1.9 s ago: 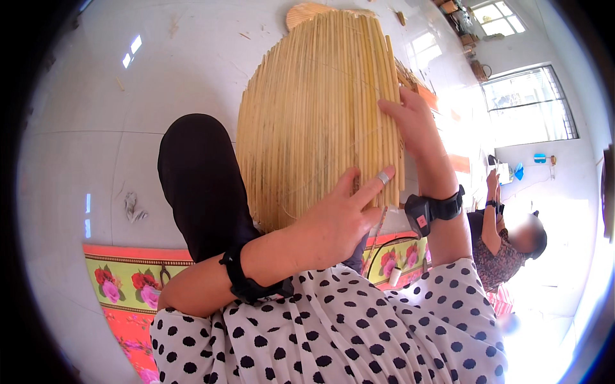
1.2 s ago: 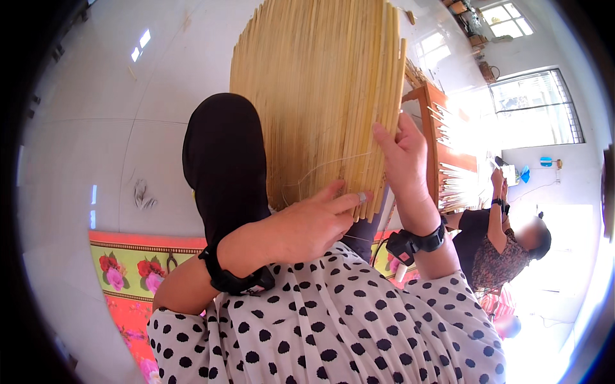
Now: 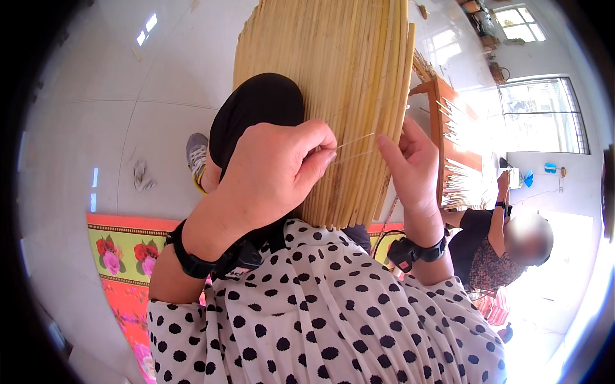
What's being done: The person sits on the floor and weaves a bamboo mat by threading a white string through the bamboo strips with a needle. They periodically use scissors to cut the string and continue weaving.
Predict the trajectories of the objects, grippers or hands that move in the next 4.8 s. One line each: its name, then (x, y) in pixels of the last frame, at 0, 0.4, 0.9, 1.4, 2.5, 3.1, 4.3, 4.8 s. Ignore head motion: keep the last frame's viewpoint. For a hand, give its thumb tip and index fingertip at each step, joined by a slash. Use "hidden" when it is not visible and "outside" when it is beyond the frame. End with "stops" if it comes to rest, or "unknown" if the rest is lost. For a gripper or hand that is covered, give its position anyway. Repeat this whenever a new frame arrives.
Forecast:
round bamboo mat: (332, 96) (340, 76) (355, 73) (347, 70) (333, 78) (337, 67) (327, 97) (323, 93)
metal sewing needle: (354, 141) (352, 156) (348, 179) (344, 206) (334, 190) hidden (351, 123) (348, 142)
white string: (351, 156) (351, 172) (350, 192) (347, 203) (335, 190) (339, 182) (350, 146) (345, 140)
left hand: (323, 148)/(318, 151) (356, 170)/(352, 170) (347, 185)/(340, 188) (341, 187)/(331, 202) (334, 173)/(326, 187) (347, 166)/(329, 182) (323, 139)/(320, 141) (320, 150)/(316, 149)
right hand: (379, 136)/(385, 113) (368, 148)/(375, 129) (339, 165)/(363, 124) (338, 185)/(342, 126) (319, 141)/(320, 116) (335, 197)/(325, 120) (352, 162)/(354, 133) (360, 160)/(358, 140)

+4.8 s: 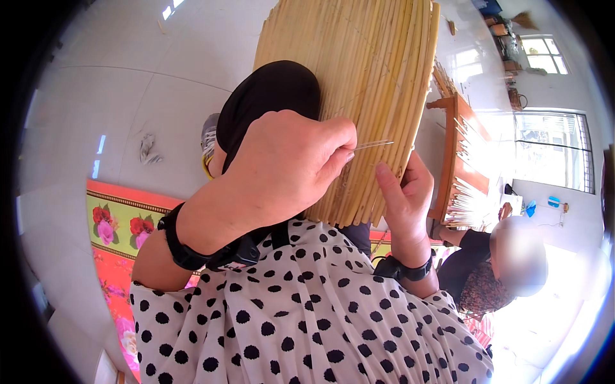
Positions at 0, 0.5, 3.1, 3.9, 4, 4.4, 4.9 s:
white string: (370, 143) (372, 142) (315, 199) (376, 144) stops
left hand: (342, 149)/(338, 147) (346, 154)/(349, 149) (82, 274)/(88, 230) (341, 154)/(352, 148) stops

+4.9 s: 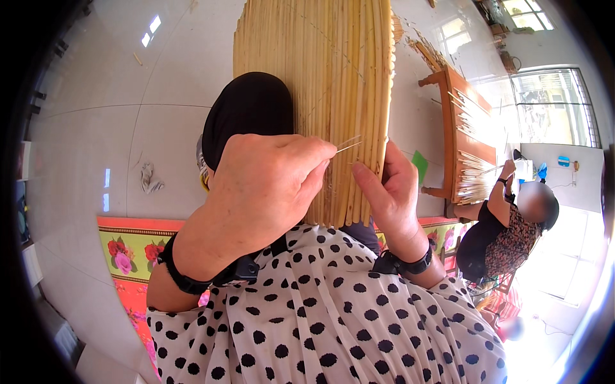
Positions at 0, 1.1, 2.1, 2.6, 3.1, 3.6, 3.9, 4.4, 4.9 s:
round bamboo mat: (322, 91) (333, 73) (280, 58) (282, 57) (286, 51) (280, 49) (280, 51) (293, 49) (299, 54)
metal sewing needle: (348, 147) (333, 144) (246, 169) (259, 166) (254, 163) hidden hidden hidden (308, 133)
white string: (350, 139) (311, 201) hidden hidden hidden hidden hidden hidden (302, 193)
left hand: (316, 159)/(326, 151) (303, 158)/(312, 149) (230, 195)/(240, 167) (242, 200)/(259, 160) (241, 184)/(254, 156) (243, 174)/(252, 157) (257, 159)/(267, 141) (276, 143)/(278, 138) (297, 145)/(294, 145)
right hand: (355, 167)/(358, 132) (362, 164)/(344, 124) (310, 163)/(304, 115) (314, 157)/(309, 121) (318, 152)/(308, 112) (311, 155)/(306, 118) (315, 164)/(307, 120) (320, 208)/(319, 115) (313, 175)/(325, 121)

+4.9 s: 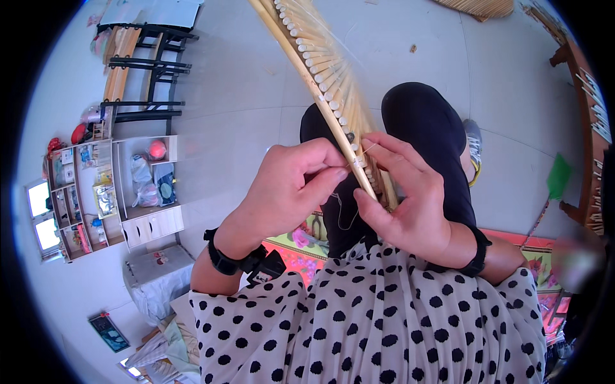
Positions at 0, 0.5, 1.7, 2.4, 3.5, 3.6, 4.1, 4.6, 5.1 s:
round bamboo mat: (332, 91) (337, 104) (396, 97) (397, 95) (368, 91) (366, 89) (359, 84) stops
metal sewing needle: (354, 161) (347, 178) (404, 153) (400, 155) (367, 159) (366, 158) (363, 163) (358, 162) (370, 143)
white string: (341, 213) (335, 216) (401, 147) (398, 149) (372, 193) (370, 187) hidden hidden hidden
left hand: (340, 174)/(341, 173) (329, 191)/(331, 191) (387, 167)/(389, 160) (381, 169)/(384, 164) (353, 172)/(359, 159) (353, 172)/(358, 158) (352, 167)/(358, 155) (350, 169)/(352, 161) (355, 151)/(353, 149)
right hand: (361, 197)/(370, 148) (370, 195)/(374, 153) (434, 170)/(437, 131) (432, 174)/(438, 133) (386, 197)/(394, 136) (386, 197)/(394, 136) (382, 197)/(389, 137) (379, 200)/(388, 136) (377, 200)/(387, 133)

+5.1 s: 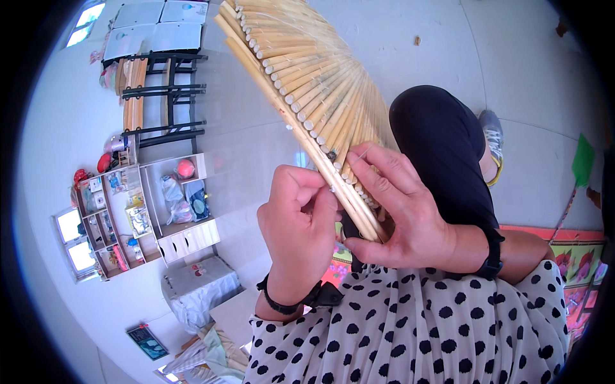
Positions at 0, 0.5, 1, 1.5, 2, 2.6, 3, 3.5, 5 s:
round bamboo mat: (315, 101) (318, 107) (331, 120) (330, 94) (337, 27) (334, 54) (339, 68) (347, 90) (384, 93)
metal sewing needle: (342, 170) (352, 145) (361, 120) hidden hidden hidden hidden hidden (414, 124)
white string: hidden hidden (342, 230) (390, 86) hidden hidden hidden hidden hidden
left hand: (325, 183)/(320, 182) (317, 178)/(309, 168) (284, 81)/(296, 62) (280, 65)/(263, 47) (266, 45)/(258, 51) (301, 98)/(309, 106) (341, 125)/(333, 115) (390, 153)/(365, 141) (364, 133)/(378, 120)
right hand: (355, 235)/(356, 158) (364, 224)/(357, 152) (371, 199)/(358, 134) (437, 81)/(433, 24) (353, 99)/(333, 65) (284, 111)/(287, 68) (312, 140)/(319, 91) (346, 142)/(358, 93) (412, 132)/(429, 124)

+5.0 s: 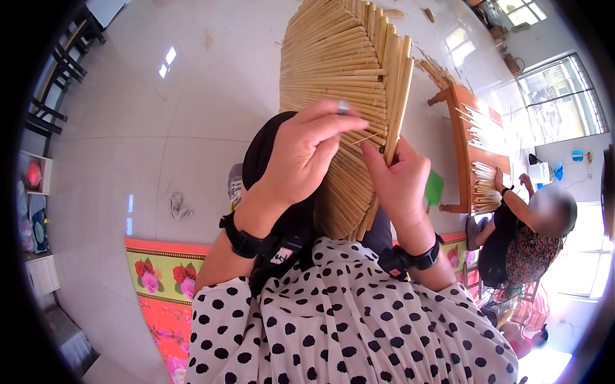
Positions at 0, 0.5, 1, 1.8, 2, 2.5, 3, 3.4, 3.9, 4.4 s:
metal sewing needle: (364, 139) (362, 141) (359, 143) (383, 140) (388, 139) (386, 142) (384, 145) hidden hidden hidden
left hand: (336, 134)/(361, 123) (346, 138)/(366, 127) (339, 136)/(365, 127) (345, 146)/(369, 132) (296, 125)/(315, 109) (197, 257)/(196, 258) (215, 274)/(208, 270) unknown
right hand: (365, 144)/(374, 142) (375, 145)/(380, 158) (383, 137)/(379, 154) (385, 134)/(388, 163) (396, 130)/(399, 161) (410, 121)/(404, 126) (395, 134)/(400, 161) (394, 142)/(396, 163) (398, 143)/(399, 168) (400, 147)/(397, 170)

